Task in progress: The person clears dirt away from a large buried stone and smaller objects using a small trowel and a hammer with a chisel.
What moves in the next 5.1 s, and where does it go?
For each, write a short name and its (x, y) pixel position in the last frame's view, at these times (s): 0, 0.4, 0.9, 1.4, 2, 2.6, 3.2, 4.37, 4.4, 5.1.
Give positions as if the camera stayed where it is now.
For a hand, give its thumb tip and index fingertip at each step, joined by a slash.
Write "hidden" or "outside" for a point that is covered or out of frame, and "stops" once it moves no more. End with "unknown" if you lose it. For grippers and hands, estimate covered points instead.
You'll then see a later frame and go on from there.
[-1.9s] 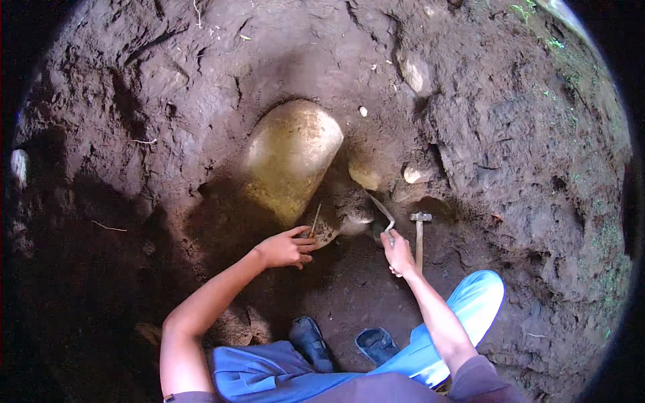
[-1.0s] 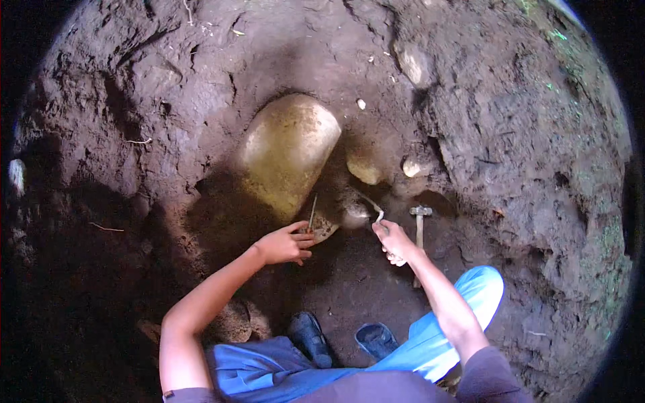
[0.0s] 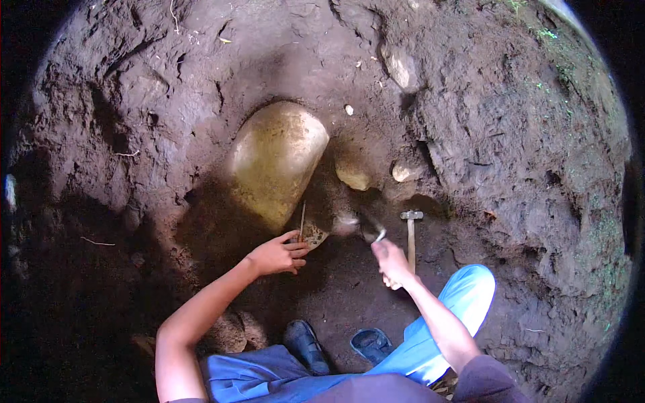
small metal trowel: (380, 232) (385, 228) (379, 229) (370, 240) (378, 239) (375, 234) (369, 233) (371, 236) (369, 235) (373, 222)
left hand: (291, 273)/(299, 263) (293, 272)/(301, 261) (293, 272)/(301, 260) (293, 272)/(301, 260) (294, 273)/(302, 263) (293, 269)/(299, 259) (292, 269)/(301, 258) (289, 267)/(300, 255) stops

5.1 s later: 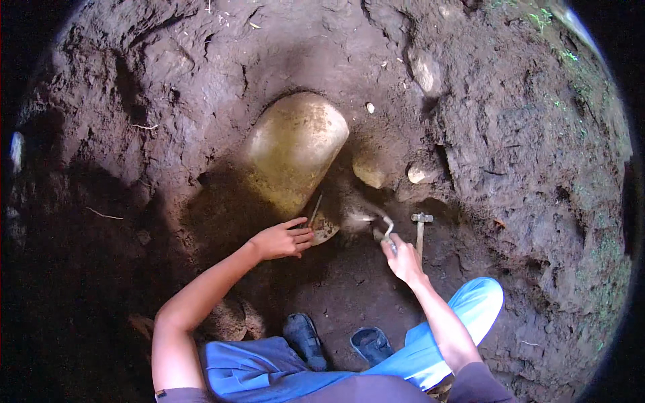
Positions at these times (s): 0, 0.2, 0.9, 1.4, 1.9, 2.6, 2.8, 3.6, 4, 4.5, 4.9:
small metal trowel: (387, 222) (386, 226) (368, 230) (352, 229) (355, 233) (355, 245) (356, 238) (364, 261) (360, 252) (356, 240) (356, 241)
right hand: (386, 242)/(390, 237) (381, 242)/(385, 241) (370, 250)/(377, 246) (353, 257)/(361, 239) (347, 258)/(354, 245) (344, 266)/(352, 254) (349, 258)/(357, 247) (355, 278)/(360, 272) (352, 267)/(357, 261) (349, 252)/(348, 251) (348, 260)/(351, 254)

